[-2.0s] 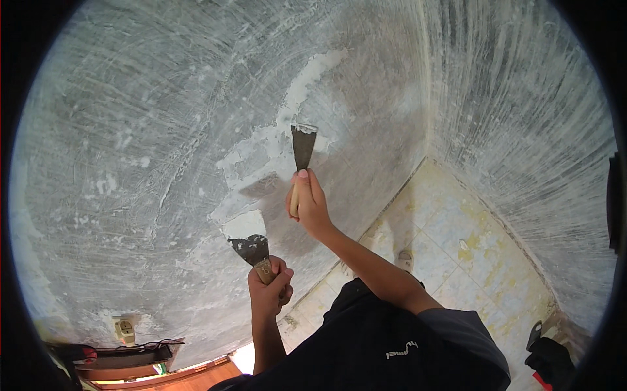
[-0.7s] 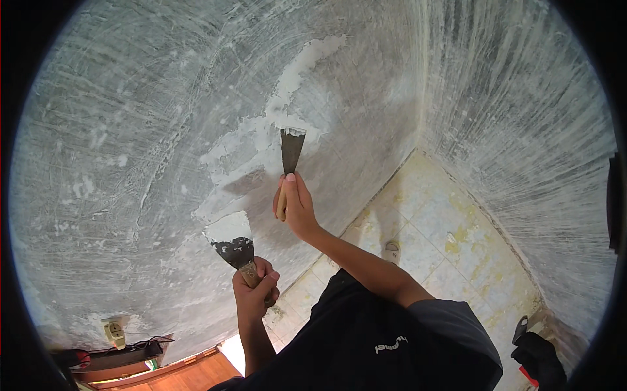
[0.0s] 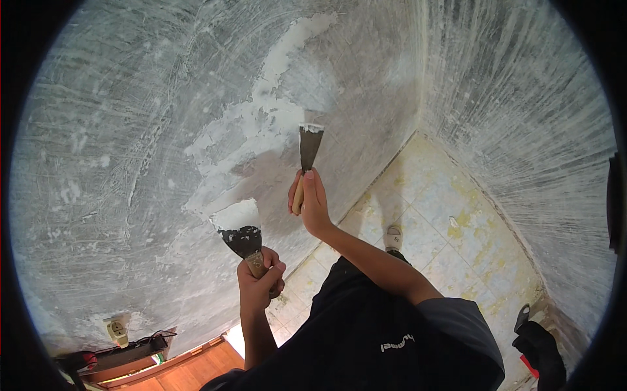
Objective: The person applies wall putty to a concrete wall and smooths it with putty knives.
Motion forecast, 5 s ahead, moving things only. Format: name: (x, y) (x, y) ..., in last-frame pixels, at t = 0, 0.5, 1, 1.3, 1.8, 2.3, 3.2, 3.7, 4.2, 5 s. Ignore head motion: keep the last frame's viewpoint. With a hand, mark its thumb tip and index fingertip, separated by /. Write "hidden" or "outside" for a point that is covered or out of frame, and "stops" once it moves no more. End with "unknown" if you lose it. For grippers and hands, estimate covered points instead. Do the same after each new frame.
narrow putty knife with light wooden handle: (308, 165) (285, 170) (303, 157) (278, 152) (334, 169) (310, 159) (316, 164) (328, 167) (347, 198) (352, 172)
wide putty knife with dark blade and stained handle: (251, 252) (248, 258) (246, 259) (247, 260) (255, 259) (273, 254) (294, 243) (294, 249) (292, 237) (286, 231)
left hand: (282, 266)/(266, 266) (278, 270)/(263, 271) (278, 272)/(263, 273) (278, 273)/(263, 273) (285, 274)/(269, 273) (302, 267)/(286, 266) (319, 256)/(305, 254) (318, 262)/(305, 259) (315, 251)/(303, 248) (308, 243)/(296, 242)
right hand: (311, 171)/(298, 183) (289, 176)/(279, 188) (301, 174)/(301, 157) (277, 170)/(275, 162) (328, 177)/(318, 171) (320, 159)/(304, 176) (323, 163)/(314, 180) (336, 166)/(323, 184) (353, 198)/(342, 216) (357, 172)/(352, 189)

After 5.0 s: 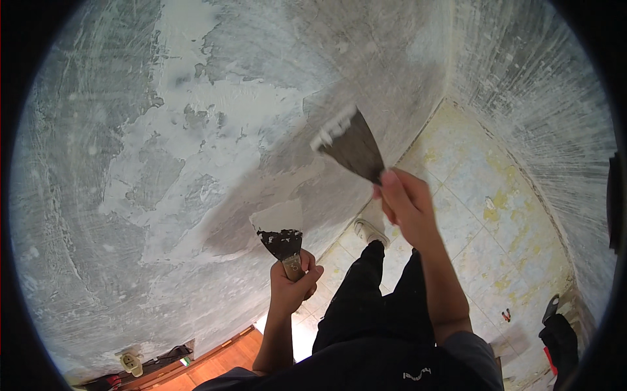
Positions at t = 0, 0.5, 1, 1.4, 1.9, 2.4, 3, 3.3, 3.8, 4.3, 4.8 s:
narrow putty knife with light wooden handle: (374, 174) (312, 161) (317, 158) (332, 162) (326, 143) (356, 232) (382, 167) (365, 121) (366, 110) (352, 109) (367, 94)
wide putty knife with dark blade and stained handle: (289, 255) (277, 261) (279, 262) (284, 263) (289, 264) (305, 254) (298, 258) (300, 262) (301, 262) (301, 262) (304, 268)
left hand: (319, 269)/(303, 270) (308, 275)/(292, 275) (309, 276)/(293, 275) (315, 276)/(299, 276) (320, 278)/(304, 279) (331, 272)/(317, 271) (328, 273)/(313, 274) (328, 277)/(312, 276) (328, 276)/(313, 275) (328, 277)/(313, 275) (330, 282)/(315, 281)
right hand: (382, 176)/(376, 199) (322, 161)/(310, 187) (326, 160)/(313, 185) (339, 163)/(325, 186) (343, 150)/(329, 171) (363, 234)/(376, 245) (388, 173)/(409, 179) (372, 126)/(396, 129) (371, 113)/(389, 112) (363, 113)/(377, 113) (369, 99)/(385, 102)

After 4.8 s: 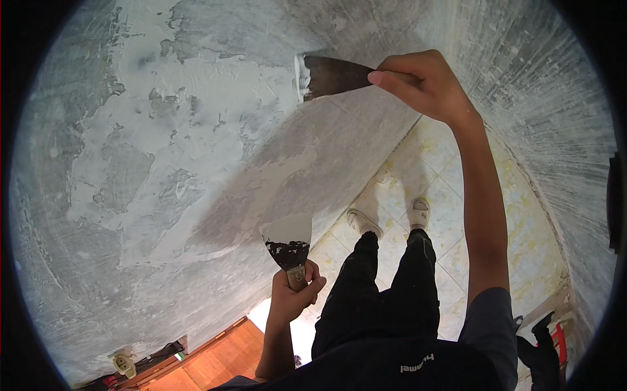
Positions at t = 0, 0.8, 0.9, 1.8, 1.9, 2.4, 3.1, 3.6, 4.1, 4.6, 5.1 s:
narrow putty knife with light wooden handle: (364, 76) (397, 108) (395, 130) (262, 143) (252, 149) (241, 198) (279, 206) (336, 160) (284, 145) (276, 172) (280, 167)
wide putty knife with dark blade and stained handle: (294, 266) (294, 265) (296, 264) (234, 337) (232, 338) (229, 336) (231, 336) (236, 329) (224, 325) (215, 331) (211, 332)
left hand: (322, 280)/(306, 280) (323, 279)/(306, 278) (325, 278)/(308, 277) (272, 351)/(250, 349) (271, 353)/(249, 351) (272, 356)/(246, 351) (273, 356)/(248, 350) (279, 351)/(253, 345) (265, 349)/(240, 342) (258, 357)/(233, 347) (256, 356)/(231, 348)
right hand: (368, 82)/(385, 86) (405, 125)/(410, 112) (397, 138)/(400, 116) (239, 153)/(234, 164) (227, 160)/(224, 169) (226, 203)/(224, 209) (268, 218)/(267, 225) (333, 188)/(334, 156) (246, 185)/(293, 131) (230, 220)/(285, 160) (235, 217)/(282, 159)

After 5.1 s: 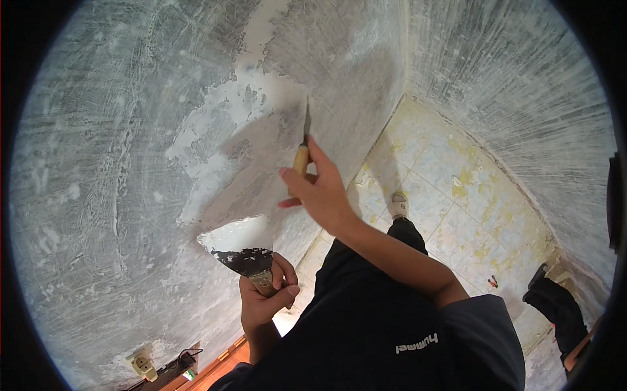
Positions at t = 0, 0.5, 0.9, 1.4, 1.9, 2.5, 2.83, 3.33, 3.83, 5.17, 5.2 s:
narrow putty knife with light wooden handle: (305, 143) (310, 123) (305, 128) (375, 177) (370, 174) (389, 185) (387, 198) (374, 222) (369, 223) (367, 205) (367, 204)
wide putty knife with dark blade and stained handle: (258, 272) (262, 259) (271, 251) (300, 218) (322, 209) (326, 208) (329, 207) (337, 200) stops
left hand: (297, 288)/(275, 284) (299, 279)/(280, 275) (305, 271)/(288, 268) (330, 234)/(317, 236) (348, 231)/(337, 227) (357, 230)/(346, 225) (364, 226)/(351, 222) (374, 218)/(366, 205) (374, 217)/(367, 205) (358, 219)/(352, 214) (359, 219)/(352, 215)
right hand: (280, 171)/(301, 142) (287, 154)/(308, 126) (290, 162)/(306, 129) (379, 207)/(371, 166) (405, 183)/(371, 170) (415, 199)/(390, 181) (407, 216)/(388, 194) (393, 244)/(380, 218) (386, 249)/(376, 218) (376, 233)/(372, 199) (377, 232)/(373, 198)

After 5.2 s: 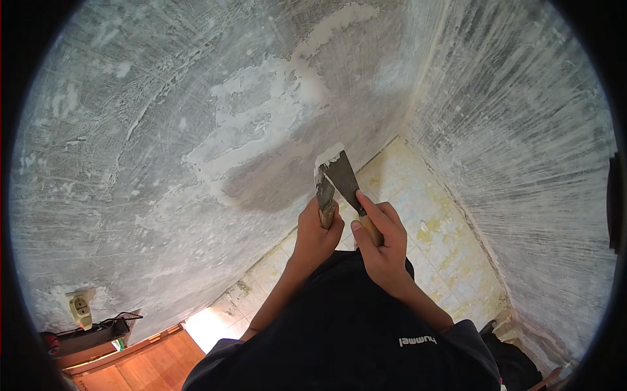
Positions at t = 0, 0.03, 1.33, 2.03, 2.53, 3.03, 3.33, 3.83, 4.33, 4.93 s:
narrow putty knife with light wooden handle: (355, 199) (355, 199) (421, 146) (417, 167) (423, 178) (426, 194) (426, 198) (429, 205) (452, 159) (438, 169)
wide putty knife with dark blade and stained handle: (325, 198) (326, 198) (312, 212) (371, 242) (381, 250) (379, 261) (371, 257) (361, 249) (353, 233) (350, 212)
left hand: (338, 217)/(334, 211) (339, 217)/(335, 211) (335, 246)/(318, 239) (376, 282)/(365, 276) (382, 289)/(370, 282) (366, 301)/(358, 289) (356, 299)/(350, 286) (343, 294)/(341, 282) (369, 274)/(360, 261) (370, 242)/(360, 236)
right hand: (356, 226)/(360, 195) (357, 225)/(361, 195) (435, 151)/(427, 141) (417, 164)/(398, 169) (425, 174)/(410, 181) (434, 188)/(418, 188) (435, 188)/(419, 187) (440, 197)/(424, 194) (458, 176)/(457, 159) (445, 182)/(444, 168)

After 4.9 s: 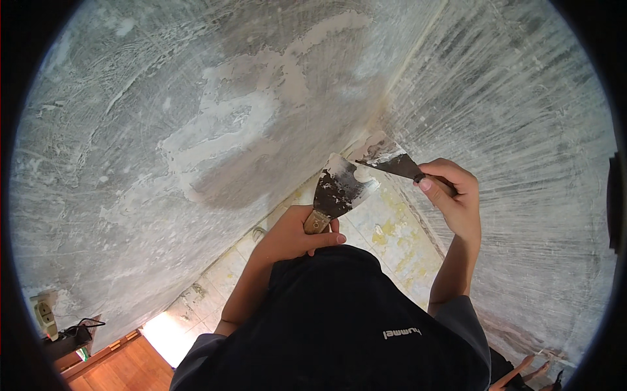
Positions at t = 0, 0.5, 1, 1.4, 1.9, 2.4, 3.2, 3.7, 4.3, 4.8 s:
narrow putty knife with light wooden handle: (412, 172) (414, 163) (411, 181) (424, 175) (407, 186) (401, 192) (404, 186) (405, 186) (398, 190) (391, 194)
left hand: (344, 240)/(333, 234) (344, 238)/(332, 233) (342, 236)/(331, 232) (342, 236)/(330, 232) (342, 235)/(331, 232) (349, 234)/(339, 233) (346, 234)/(337, 230) (347, 230)/(336, 228) (340, 240)/(333, 233) (330, 234)/(324, 227)
right hand: (419, 184)/(419, 171) (421, 175)/(421, 164) (420, 189)/(416, 179) (430, 183)/(426, 173) (413, 198)/(413, 187) (409, 204)/(413, 191) (411, 197)/(411, 186) (411, 197)/(412, 187) (403, 196)/(404, 187) (403, 199)/(396, 191)

